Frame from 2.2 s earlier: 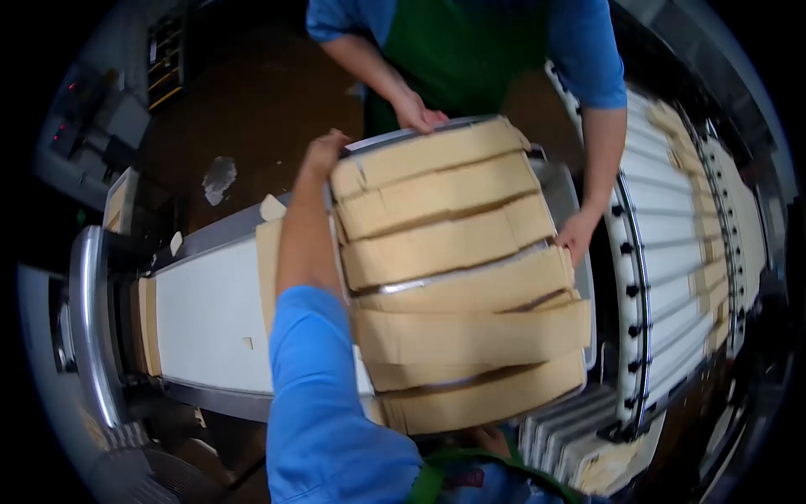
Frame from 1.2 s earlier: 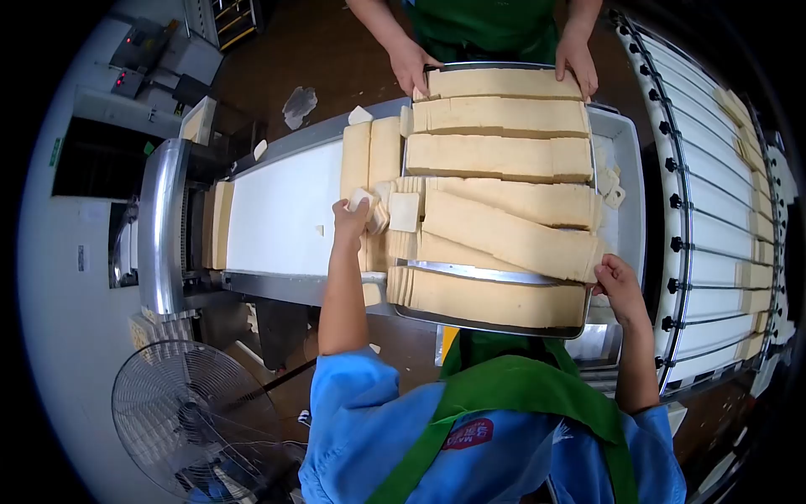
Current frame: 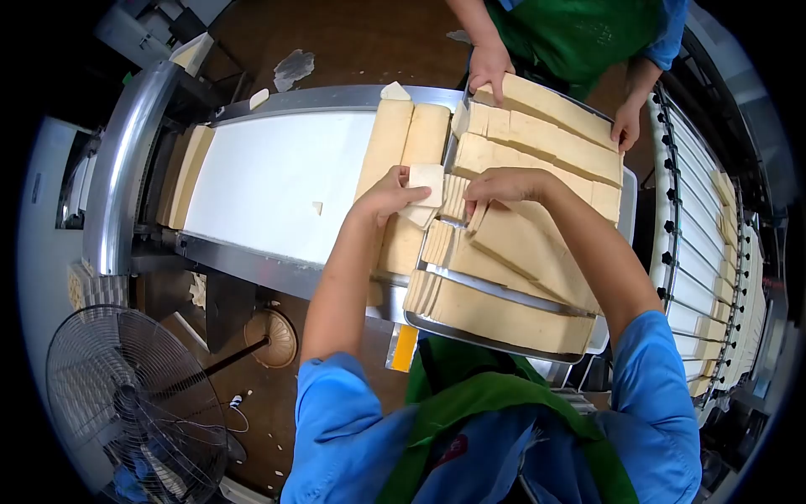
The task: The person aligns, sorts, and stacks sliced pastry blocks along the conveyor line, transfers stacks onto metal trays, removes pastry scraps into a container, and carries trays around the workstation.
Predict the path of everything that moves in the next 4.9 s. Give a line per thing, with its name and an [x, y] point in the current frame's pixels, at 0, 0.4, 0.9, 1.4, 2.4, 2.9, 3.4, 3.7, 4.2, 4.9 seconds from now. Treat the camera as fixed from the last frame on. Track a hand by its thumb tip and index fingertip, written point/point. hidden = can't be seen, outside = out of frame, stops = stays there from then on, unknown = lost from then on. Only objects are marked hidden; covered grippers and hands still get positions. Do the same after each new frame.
long stack of pastry slices: [529, 256] [528, 253] [517, 248] [528, 252] [569, 281] [671, 366] [680, 370] [685, 368] [688, 367] [704, 371]
handful of loose pastry slices: [424, 192] [463, 192] [454, 206] hidden hidden hidden hidden hidden hidden hidden
square pastry scrap: hidden hidden hidden hidden hidden hidden hidden hidden [714, 372] [724, 387]
left hand: [430, 190]/[413, 175] [470, 211]/[456, 170] [426, 195]/[445, 180] [478, 242]/[489, 184] [508, 273]/[518, 219] [656, 370]/[681, 347] [674, 392]/[688, 377] [681, 387]/[693, 372] [683, 386]/[695, 374] [691, 376]/[701, 374]
right hand: [471, 200]/[467, 208] [482, 172]/[471, 172] [465, 178]/[454, 181] [528, 208]/[532, 178] [603, 306]/[603, 276] [697, 370]/[701, 372] [710, 360]/[702, 363] [714, 357]/[705, 359] [716, 362]/[710, 365] [723, 391]/[723, 390]

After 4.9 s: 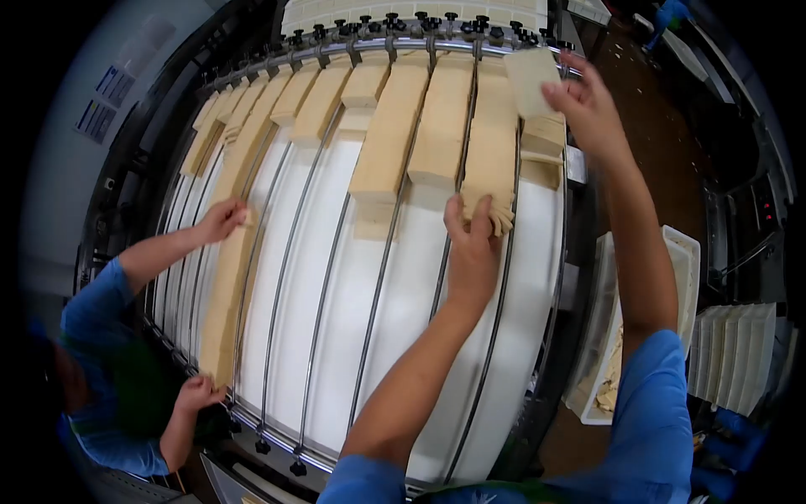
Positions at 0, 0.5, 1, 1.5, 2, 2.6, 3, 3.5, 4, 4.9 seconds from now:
long stack of pastry slices: outside outside outside outside outside outside [292, 322] [331, 223] [324, 216] [343, 142]
square pastry scrap: [533, 82] [380, 418] outside hidden hidden hidden hidden hidden hidden hidden
left hand: [491, 240]/[488, 202] [381, 426]/[355, 407] outside outside outside outside [280, 417]/[237, 408] [317, 311]/[289, 285] [319, 299]/[294, 273] outside
right hand: [546, 82]/[546, 67] [481, 242]/[484, 193] [356, 361]/[326, 353] outside outside outside/[241, 500] [242, 240]/[281, 218] [314, 121]/[344, 112] [329, 114]/[348, 109] unknown

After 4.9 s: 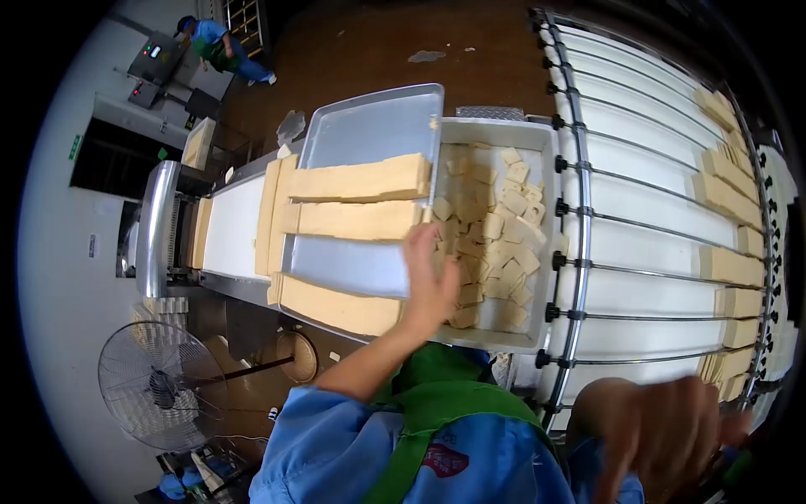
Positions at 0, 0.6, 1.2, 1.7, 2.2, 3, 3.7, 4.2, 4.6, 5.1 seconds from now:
long stack of pastry slices: [355, 220] [359, 221] [358, 240] [420, 247] [619, 412] [674, 396] [692, 392] [725, 392] [714, 396] [714, 396]
left hand: [450, 260]/[436, 225] [285, 217]/[283, 201] [309, 254]/[302, 216] [358, 255]/[324, 213] [581, 436]/[616, 411] [665, 422]/[678, 408] [680, 410]/[693, 403] [652, 353]/[668, 334] [315, 275]/[292, 264] [289, 304]/[285, 271]
right hand: [752, 411]/[679, 477] [417, 217]/[432, 194] [385, 259]/[393, 213] [485, 279]/[478, 245] [647, 445]/[679, 407] [732, 381]/[725, 385] [734, 387]/[735, 385] [717, 371]/[730, 363] [419, 341]/[432, 312] [395, 318]/[404, 286]

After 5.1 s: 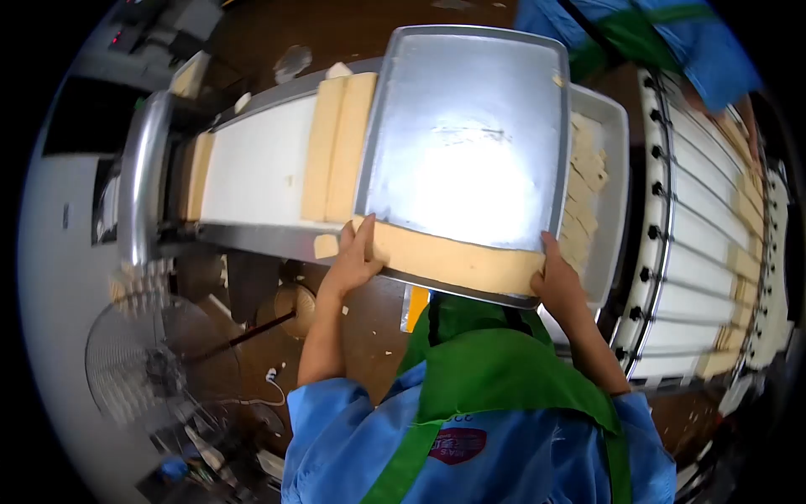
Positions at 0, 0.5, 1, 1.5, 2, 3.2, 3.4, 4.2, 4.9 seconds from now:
metal baking tray: [466, 164] [466, 164] [466, 164] [466, 164] [466, 164] [476, 167] [469, 173] [352, 436] [341, 487]
long stack of pastry slices: [453, 261] [442, 262] [582, 219] [707, 203] [753, 245] hidden hidden hidden hidden
left hand: [377, 258]/[369, 215] [390, 277]/[382, 217] [526, 226]/[496, 173] [695, 208]/[704, 181] [730, 229]/[733, 223] [395, 264]/[393, 256] [407, 284]/[411, 282] [398, 469]/[406, 462] outside
right hand: [540, 276]/[545, 241] [506, 306]/[524, 248] [637, 271]/[681, 221] [734, 215]/[737, 220] [746, 238]/[750, 238] [562, 185]/[555, 187] [559, 180]/[558, 175] [330, 349]/[332, 347] [310, 432]/[312, 431]

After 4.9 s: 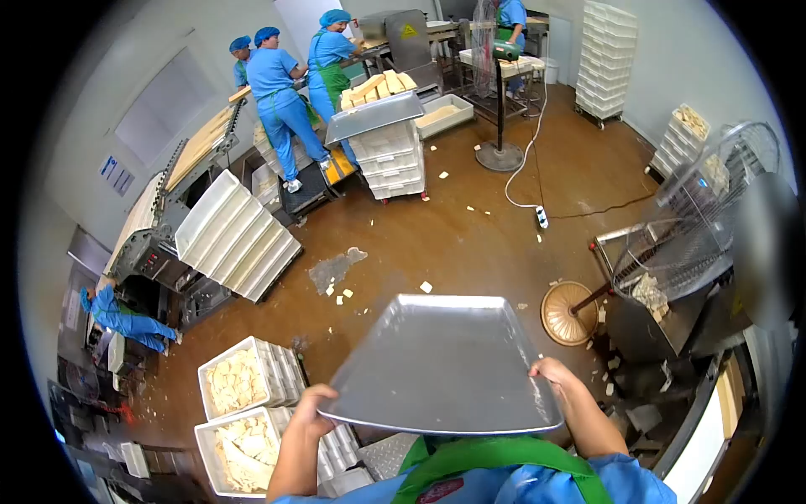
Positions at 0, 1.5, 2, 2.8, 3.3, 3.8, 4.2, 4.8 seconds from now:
metal baking tray: [443, 363] [350, 99] [326, 99] [233, 150] [226, 147] stops
left hand: [337, 393]/[350, 392] [316, 132]/[322, 132] [296, 138]/[302, 136] [227, 228]/[228, 229] [228, 193]/[224, 197] [263, 118]/[254, 116] [312, 109]/[312, 109] [341, 106]/[344, 112]
right hand: [531, 374]/[529, 376] [389, 140]/[387, 146] [357, 141]/[361, 142] [259, 151]/[259, 155] [277, 152]/[277, 154] [358, 123]/[359, 124] [357, 120]/[358, 121] [387, 80]/[390, 84]

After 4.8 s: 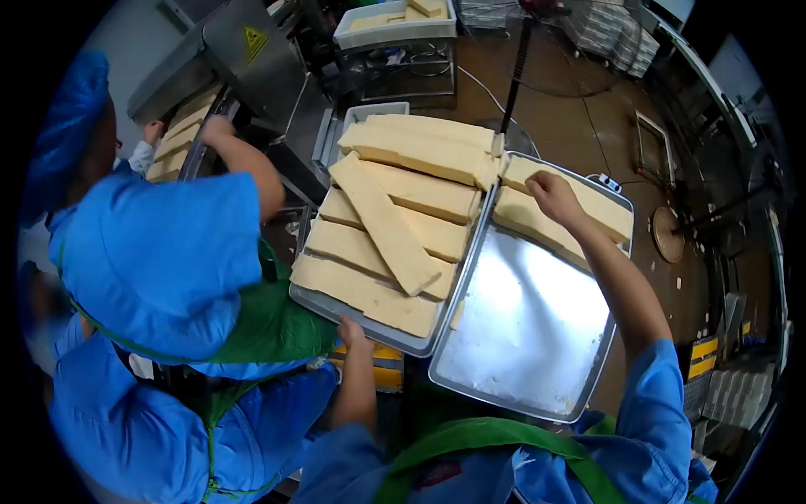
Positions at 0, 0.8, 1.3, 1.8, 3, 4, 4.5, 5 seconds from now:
metal tray loaded with pastry stacks: [397, 227] [405, 225] [396, 230] [509, 338] [709, 434] [760, 383] hidden hidden
left hand: [339, 311]/[349, 313] [345, 313]/[358, 307] [323, 322]/[335, 320] [405, 388]/[405, 361] [728, 370]/[718, 371] [767, 336]/[761, 338] [775, 350]/[770, 354] [771, 359]/[769, 363]
right hand: [530, 183]/[532, 186] [440, 114]/[450, 129] [452, 99]/[470, 122] [652, 322]/[631, 342] [708, 488]/[694, 489] unknown

